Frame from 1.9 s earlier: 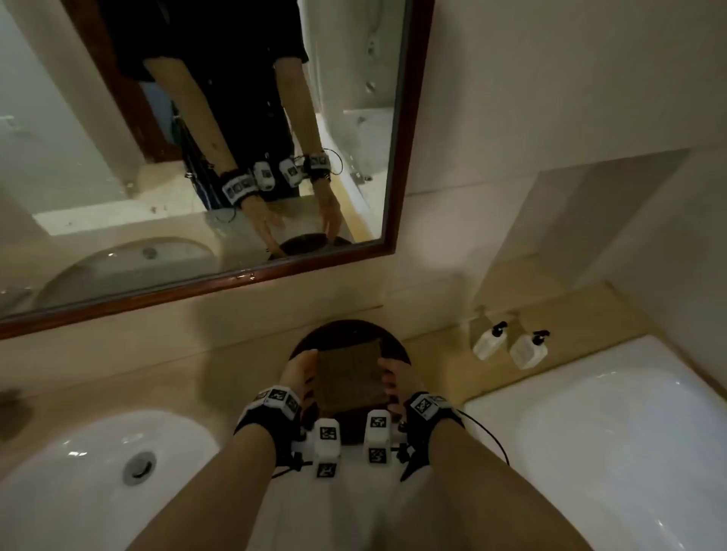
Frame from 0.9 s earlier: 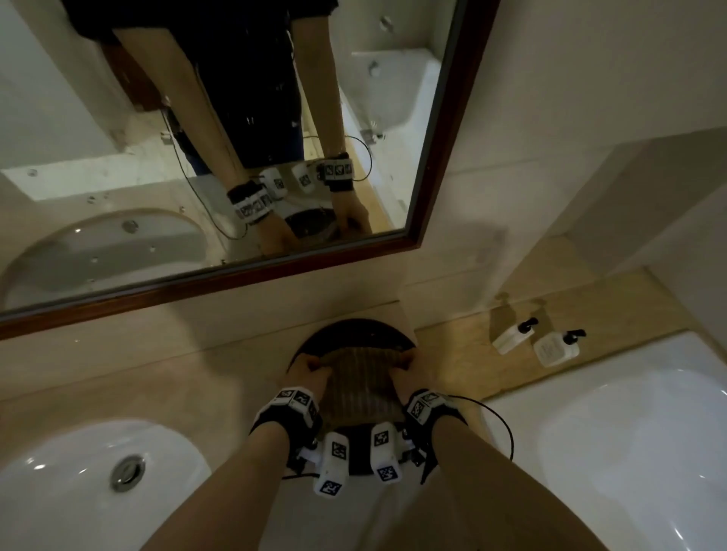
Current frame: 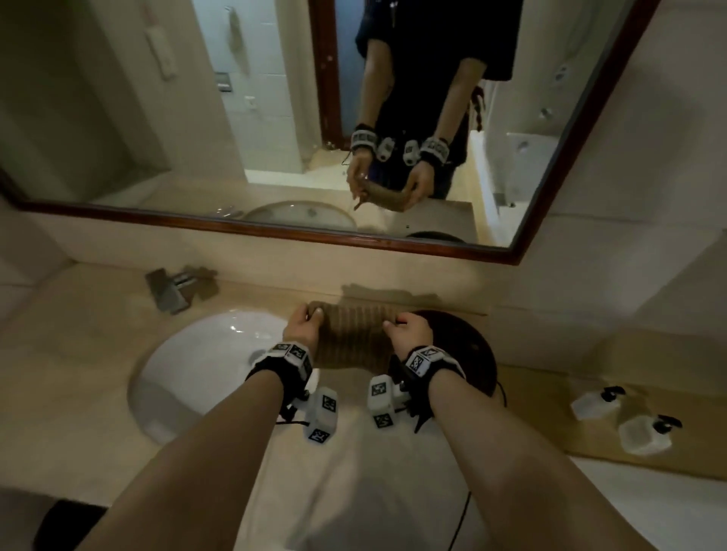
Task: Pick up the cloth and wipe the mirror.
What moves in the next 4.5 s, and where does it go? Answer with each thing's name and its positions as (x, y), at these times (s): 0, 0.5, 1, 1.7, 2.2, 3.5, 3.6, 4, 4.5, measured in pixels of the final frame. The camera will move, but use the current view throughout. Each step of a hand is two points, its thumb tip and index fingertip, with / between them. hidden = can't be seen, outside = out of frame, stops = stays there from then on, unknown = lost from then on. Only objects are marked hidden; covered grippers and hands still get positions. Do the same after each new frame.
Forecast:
brown ribbed cloth: (354, 335) (179, 369) (15, 392) outside outside outside outside outside outside
left hand: (324, 309)/(323, 314) (127, 350)/(119, 342) outside outside outside outside outside outside outside
right hand: (384, 321)/(386, 322) (213, 340)/(215, 339) (43, 360)/(44, 360) (27, 264)/(29, 261) (14, 196)/(20, 196) outside outside outside outside

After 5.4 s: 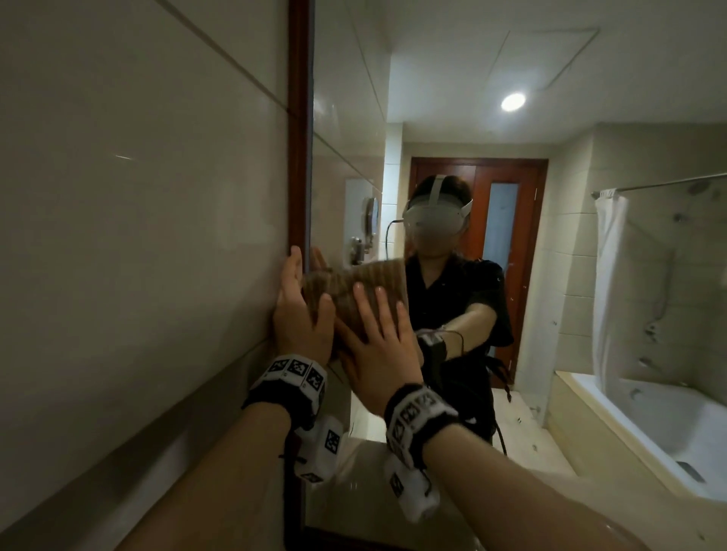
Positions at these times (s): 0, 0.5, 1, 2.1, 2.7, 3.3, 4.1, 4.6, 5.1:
brown ribbed cloth: (359, 292) (367, 260) (366, 205) (386, 249) (396, 325) (421, 345) (423, 329) (384, 414) (345, 434)
left hand: (319, 292)/(293, 248) (331, 294)/(312, 253) (345, 245)/(316, 198) (345, 249)/(316, 196) (340, 249)/(315, 199) (335, 332)/(316, 286) (332, 380)/(312, 335) (321, 425)/(313, 374) (314, 507)/(294, 443)
right hand: (339, 352)/(333, 309) (346, 311)/(345, 265) (339, 262)/(334, 217) (375, 294)/(369, 256) (389, 380)/(381, 342) (407, 402)/(401, 363) (408, 376)/(403, 341) (378, 476)/(369, 441) (347, 505)/(334, 460)

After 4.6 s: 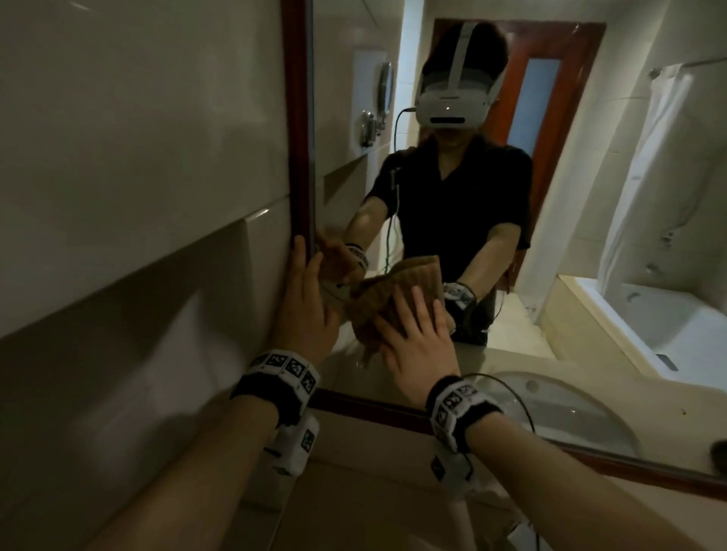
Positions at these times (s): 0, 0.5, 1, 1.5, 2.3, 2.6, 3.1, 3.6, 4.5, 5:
brown ribbed cloth: (394, 295) (354, 313) (345, 275) (339, 383) (352, 393) (414, 412) (367, 402) (354, 396) (365, 412) (363, 410)
left hand: (330, 302)/(320, 252) (325, 373)/(304, 319) (322, 423)/(307, 368) (325, 454)/(312, 404) (335, 480)/(334, 433) (341, 470)/(331, 407) (334, 479)/(331, 408) (345, 472)/(334, 413) (335, 480)/(331, 405) (335, 482)/(333, 408)
right hand: (386, 350)/(378, 320) (356, 373)/(343, 335) (330, 330)/(327, 294) (336, 426)/(332, 396) (354, 443)/(345, 404) (422, 458)/(412, 422) (383, 451)/(367, 410) (362, 451)/(352, 411) (392, 461)/(365, 426) (386, 475)/(359, 431)

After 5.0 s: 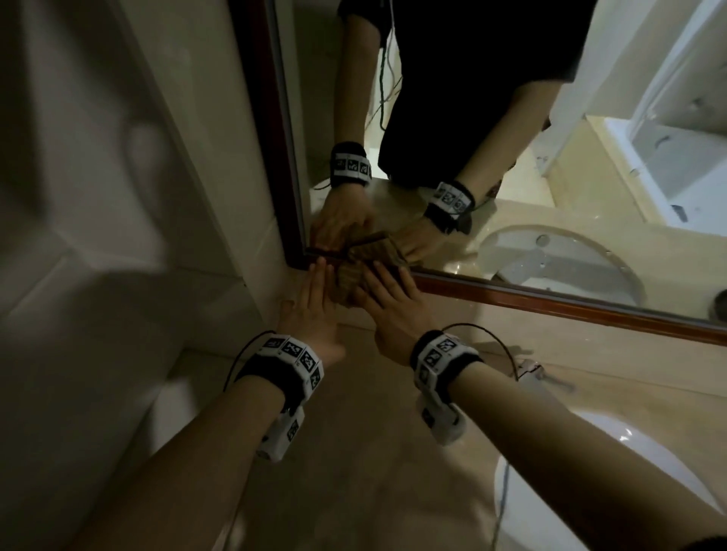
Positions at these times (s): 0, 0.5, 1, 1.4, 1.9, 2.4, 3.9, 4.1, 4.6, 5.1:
brown ribbed cloth: (366, 270) (428, 282) (416, 284) (391, 279) (451, 288) (412, 283) (397, 170) (377, 244) (329, 137) (481, 136)
left hand: (337, 344)/(330, 269) (341, 343)/(330, 268) (337, 344)/(327, 268) (340, 345)/(327, 267) (339, 345)/(327, 267) (350, 344)/(346, 274) (377, 333)/(402, 281) (374, 330)/(388, 294) (382, 340)/(394, 292) (417, 333)/(432, 284)
right hand: (392, 335)/(361, 293) (454, 349)/(419, 303) (450, 344)/(414, 303) (410, 340)/(378, 291) (479, 360)/(443, 311) (423, 352)/(405, 300) (373, 238)/(375, 197) (370, 290)/(372, 260) (324, 209)/(324, 166) (444, 212)/(456, 166)

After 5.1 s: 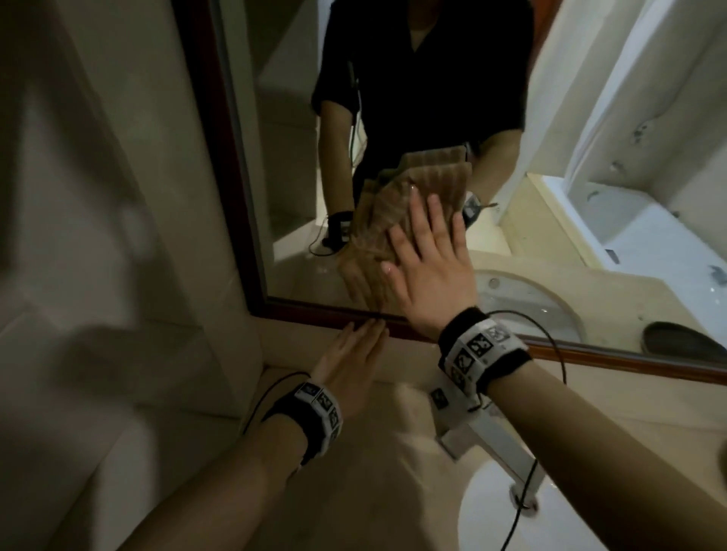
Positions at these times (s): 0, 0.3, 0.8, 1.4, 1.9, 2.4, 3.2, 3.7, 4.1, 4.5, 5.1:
brown ribbed cloth: (411, 200) (440, 327) (539, 242) (689, 40) (496, 296) outside outside (670, 141) (576, 262) (589, 283) (539, 343)
left hand: (373, 372)/(385, 325) (404, 408)/(421, 380) (458, 396)/(469, 338) (468, 386)/(473, 338) (463, 384)/(470, 335) (463, 395)/(462, 335) (463, 400)/(468, 333) (471, 376)/(476, 340) (495, 399)/(508, 358) (517, 396)/(519, 360) (539, 388)/(512, 388)
right hand: (385, 262)/(394, 223) (437, 370)/(436, 341) (497, 296)/(510, 263) (599, 115)/(635, 52) (488, 349)/(493, 326) (609, 63)/outside (610, 73)/outside (604, 206)/(626, 168) (551, 322)/(552, 290) (568, 332)/(566, 306) (525, 390)/(525, 352)

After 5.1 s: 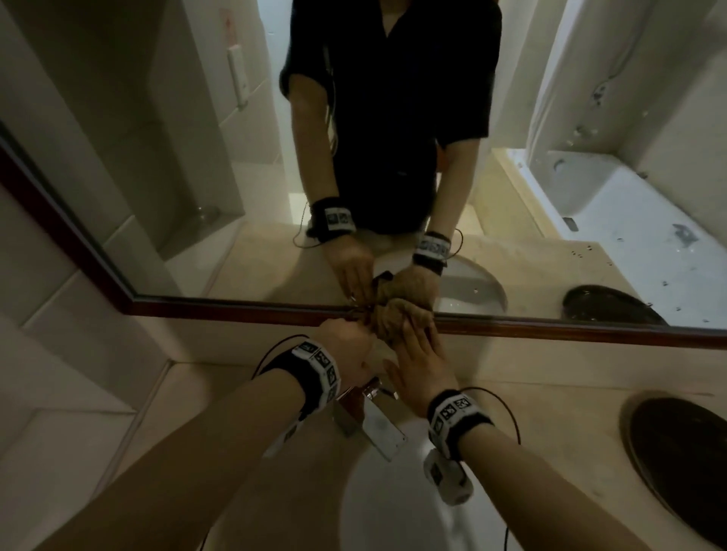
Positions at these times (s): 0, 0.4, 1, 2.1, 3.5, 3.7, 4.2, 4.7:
brown ribbed cloth: (402, 317) (508, 321) (550, 115) (415, 212) (395, 318) (460, 326) (549, 296) (545, 305)
left hand: (375, 360)/(353, 363) (379, 347)/(369, 327) (407, 369)/(402, 354) (405, 346)/(405, 343) (375, 356)/(363, 363) (436, 362)/(430, 358) (480, 370)/(490, 351) (507, 388)/(504, 366)
right hand: (385, 364)/(392, 328) (469, 355)/(486, 322) (496, 173)/(535, 125) (400, 273)/(400, 246) (406, 366)/(393, 340) (479, 382)/(459, 343) (522, 333)/(533, 293) (522, 345)/(531, 311)

